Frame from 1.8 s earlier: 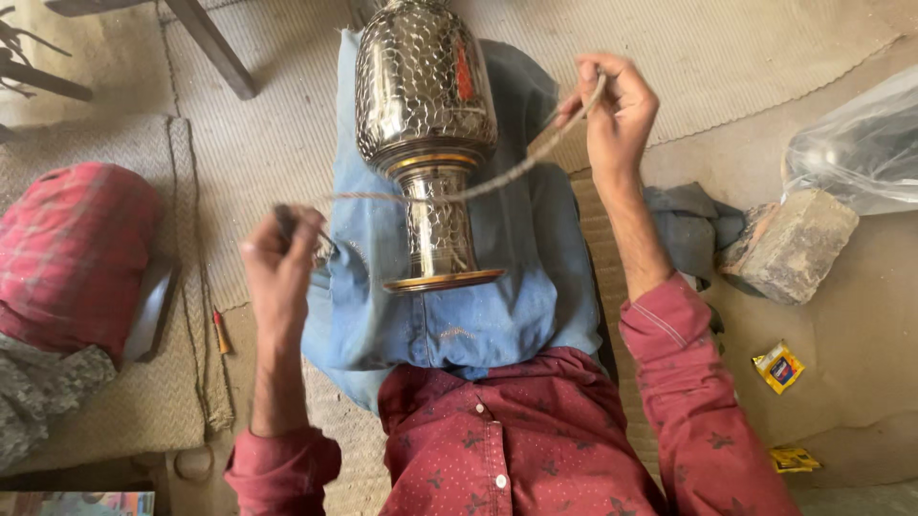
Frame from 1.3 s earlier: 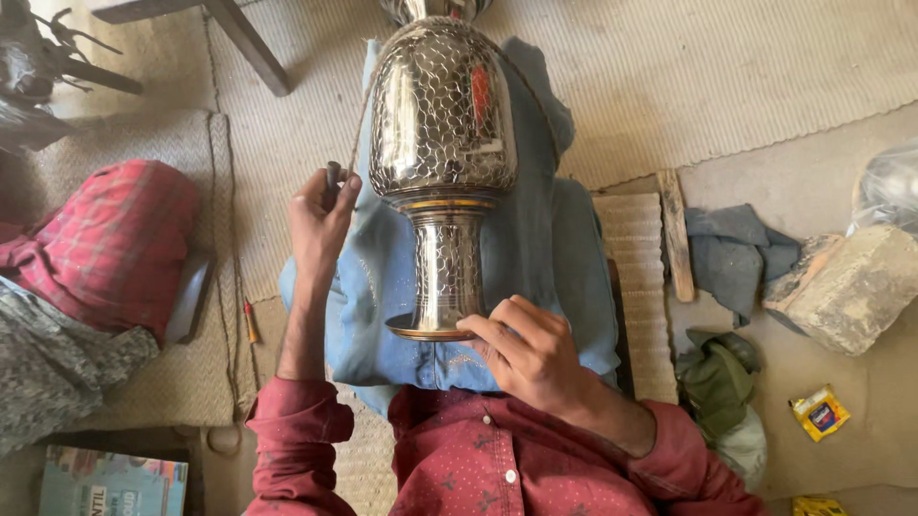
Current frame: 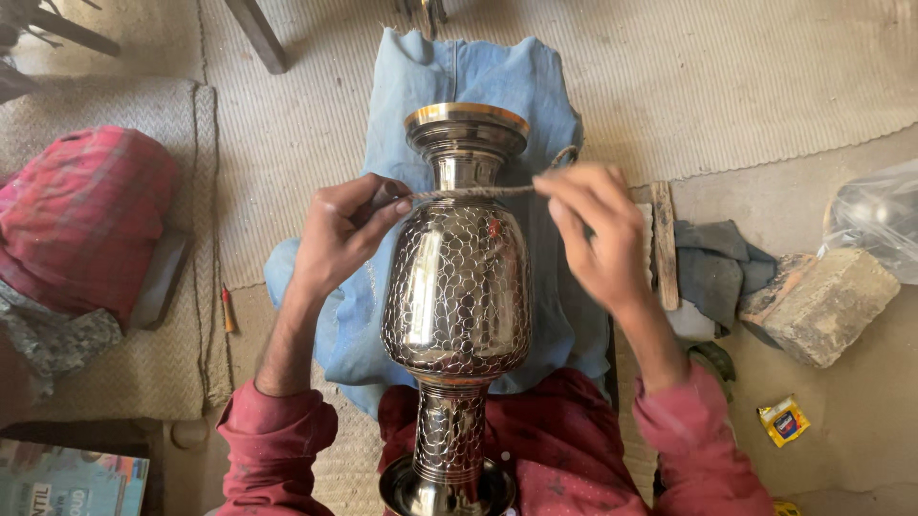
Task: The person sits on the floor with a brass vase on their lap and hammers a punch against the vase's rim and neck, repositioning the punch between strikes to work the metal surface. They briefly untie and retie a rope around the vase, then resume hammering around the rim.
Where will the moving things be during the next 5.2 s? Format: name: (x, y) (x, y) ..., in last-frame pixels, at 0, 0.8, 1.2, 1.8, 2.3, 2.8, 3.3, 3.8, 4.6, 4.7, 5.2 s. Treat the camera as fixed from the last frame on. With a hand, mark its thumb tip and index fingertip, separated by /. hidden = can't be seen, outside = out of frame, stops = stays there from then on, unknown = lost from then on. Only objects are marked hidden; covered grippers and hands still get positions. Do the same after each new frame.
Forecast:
thin twisted rope: (473, 191) (450, 189) (437, 182) (450, 183) (459, 171) (459, 185) (501, 213) stops
metal punch with red band: (384, 193) hidden hidden (279, 251) (283, 242) (287, 234) (374, 158) (483, 137) (478, 128) (482, 128) (490, 131)
dark wooden mallet bat: (610, 327) (610, 327) (610, 327) (610, 327) (610, 327) (610, 327) (609, 313) (618, 284) (709, 166) (699, 152) (601, 156)
left hand: (411, 201)/(406, 195) (364, 295)/(389, 281) (348, 314)/(358, 277) (303, 224)/(301, 208) (348, 194)/(353, 189) (300, 197)/(303, 199) (389, 178)/(388, 143) (483, 161)/(477, 133) (476, 156)/(479, 103) (476, 156)/(482, 104) (479, 153)/(489, 112)
right hand: (548, 194)/(528, 172) (548, 228)/(476, 233) (519, 239)/(446, 245) (552, 190)/(547, 206) (533, 215)/(536, 207) (521, 288)/(535, 250) (590, 286)/(614, 234) (600, 266)/(631, 221) (630, 262)/(659, 235) (634, 241)/(674, 202) (640, 207)/(668, 148)

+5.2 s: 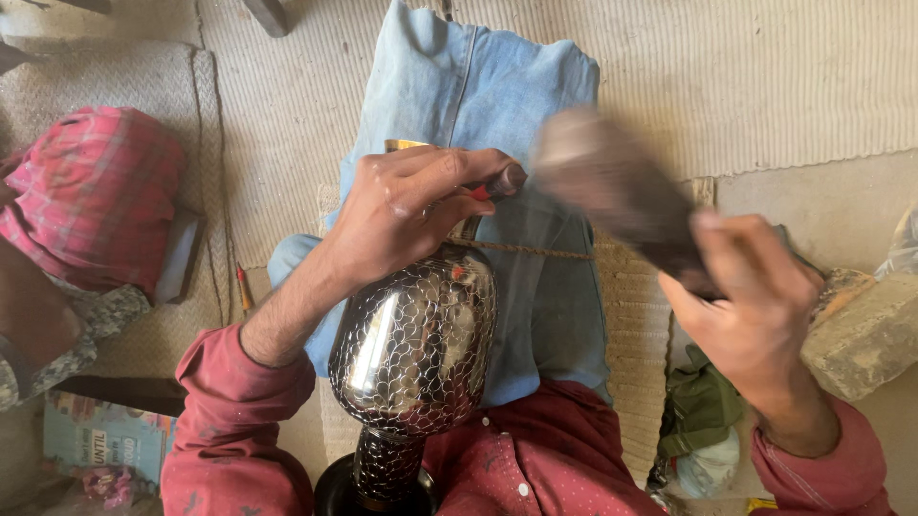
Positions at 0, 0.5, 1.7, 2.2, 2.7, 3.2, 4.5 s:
metal punch with red band: (496, 183) (510, 182) (498, 173) (505, 174) (514, 191) (526, 210) (470, 170)
dark wooden mallet bat: (631, 198) (649, 197) (653, 164) (794, 201) (604, 190) (677, 210) (602, 144)
left hand: (483, 203)/(495, 166) (490, 203)/(521, 160) (484, 199)/(500, 149) (480, 196)/(509, 148) (480, 206)/(533, 159) (498, 229)/(549, 187) (468, 199)/(458, 159)
right hand: (669, 260)/(710, 214) (652, 263)/(703, 209) (650, 237)/(721, 155) (697, 237)/(830, 174) (642, 241)/(676, 178) (628, 266)/(672, 224) (677, 208)/(664, 127)

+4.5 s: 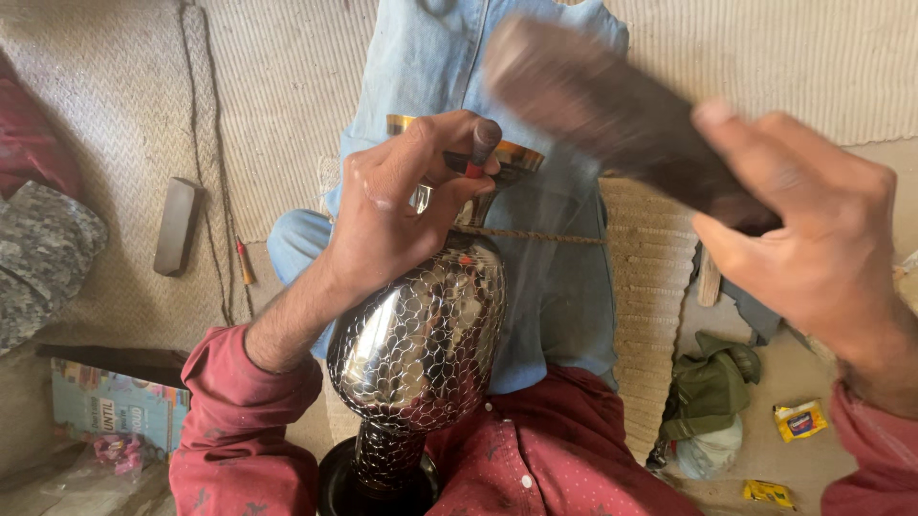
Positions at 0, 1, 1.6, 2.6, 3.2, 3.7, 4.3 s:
metal punch with red band: (480, 151) (472, 162) (480, 170) (516, 161) (521, 161) (564, 167) (571, 216)
dark wooden mallet bat: (628, 122) (622, 124) (802, 126) (829, 171) (802, 160) (667, 181) (674, 244)
left hand: (477, 182)/(467, 139) (481, 184)/(448, 155) (491, 188)/(467, 159) (500, 188)/(513, 139) (504, 187)/(514, 145) (495, 185)/(574, 140) (521, 209)/(598, 191)
right hand: (709, 197)/(707, 107) (742, 208)/(697, 102) (732, 212)/(803, 122) (727, 232)/(872, 187) (702, 232)/(848, 184) (645, 261)/(700, 189) (610, 285)/(675, 233)

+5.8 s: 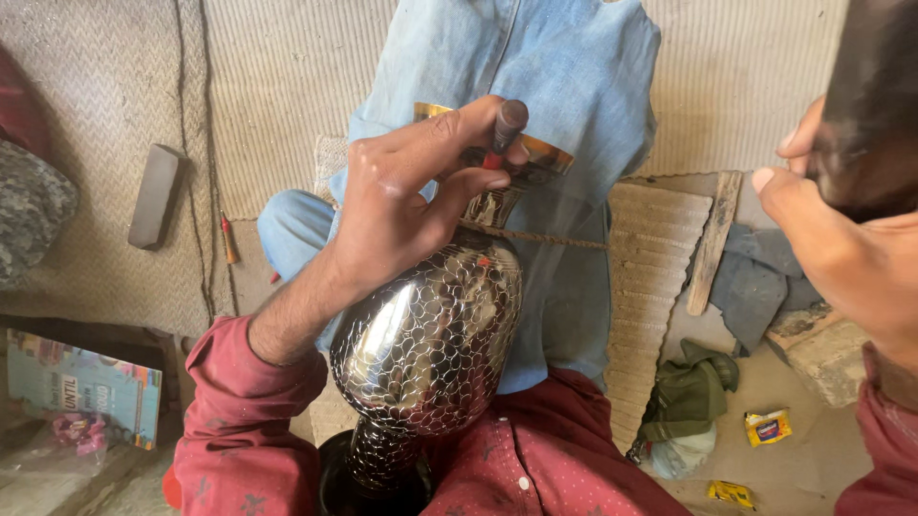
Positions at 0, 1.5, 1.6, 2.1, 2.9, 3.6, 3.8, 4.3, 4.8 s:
metal punch with red band: (502, 136) (519, 160) (521, 159) (568, 174) (585, 219) (544, 153) (552, 167) (488, 140) (479, 159)
dark wooden mallet bat: (872, 107) (664, 129) (671, 148) (763, 169) (718, 250) (712, 194) (855, 165) (630, 112) (724, 73)
left hand: (496, 173)/(503, 114) (510, 193)/(504, 147) (510, 190)/(506, 147) (526, 199)/(574, 161) (542, 222)/(619, 205) (511, 184)/(553, 128) (512, 189)/(561, 145) (492, 181)/(485, 118) (492, 187)/(461, 158)
right hand: (771, 184)/(793, 184) (743, 200)/(739, 108) (750, 210)/(757, 141) (686, 261)/(746, 199) (620, 304)/(705, 248) (685, 261)/(765, 211) (722, 245)/(849, 175) (750, 186)/(695, 73) (770, 159)/(735, 34)

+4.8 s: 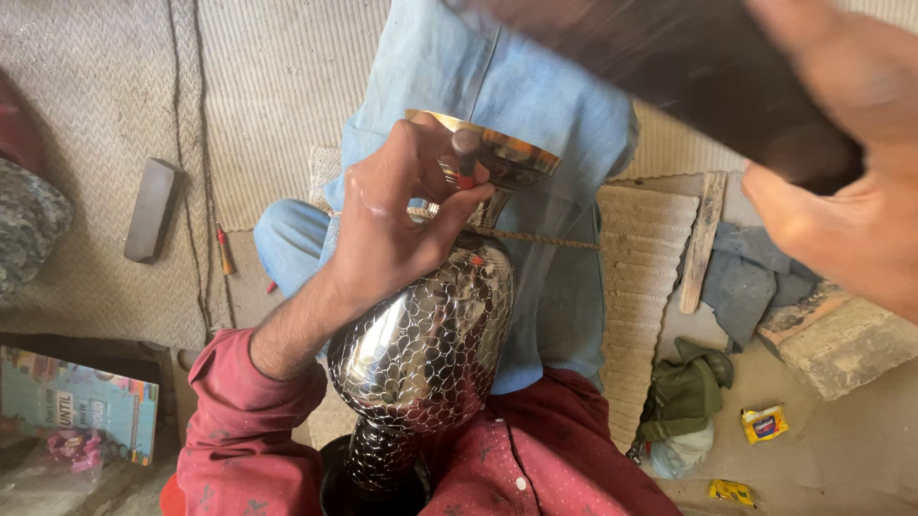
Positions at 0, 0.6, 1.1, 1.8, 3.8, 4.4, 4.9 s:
engraved shiny brass vase: (420, 335) (421, 329) (397, 393) (397, 413) stops
thin twisted rope: (522, 236) (522, 236) (522, 236) (454, 261) (450, 285) (455, 296) (500, 308)
metal punch with red band: (466, 159) (315, 227) (322, 298) (347, 256) (288, 292) (331, 260) (395, 144)
dark wooden mallet bat: (696, 69) (570, 335) (512, 362) (558, 322) (573, 310) (613, 135) (642, 170)
left hand: (480, 186)/(449, 158) (351, 222)/(318, 195) (341, 310)/(326, 293) (358, 277)/(366, 253) (311, 293)/(303, 265) (366, 256)/(349, 238) (396, 168)/(418, 131)
right hand: (745, 150)/(701, 31) (529, 413)/(541, 332) (512, 452)/(492, 366) (505, 384)/(519, 305) (529, 368)/(512, 303) (513, 101)/(574, 35) (552, 131)/(612, 29)

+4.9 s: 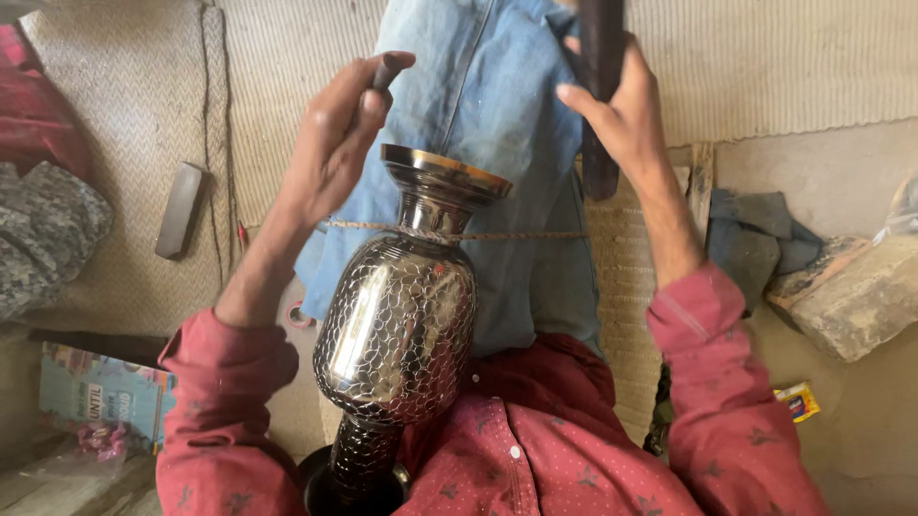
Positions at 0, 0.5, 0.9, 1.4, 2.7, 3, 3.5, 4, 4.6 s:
metal punch with red band: (383, 76) (425, 171) (449, 188) (454, 181) (467, 176) (470, 182) (475, 185) (458, 175) (474, 176)
dark wooden mallet bat: (601, 79) (660, 257) (712, 211) (796, 184) (786, 117) (621, 172) (636, 197) (602, 144) (606, 140)
left hand: (384, 96)/(403, 66) (446, 200)/(420, 162) (459, 212)/(454, 162) (452, 206)/(451, 150) (456, 202)/(464, 152) (462, 204)/(468, 153) (459, 198)/(486, 155) (451, 201)/(451, 149) (460, 206)/(472, 148)
right hand: (517, 47)/outside (564, 262)/(585, 247) (624, 286)/(661, 251) (668, 261)/(706, 232) (681, 229)/(742, 191) (682, 227)/(711, 171) (669, 247)/(675, 182) (678, 196)/(641, 119) (679, 193)/(652, 109)

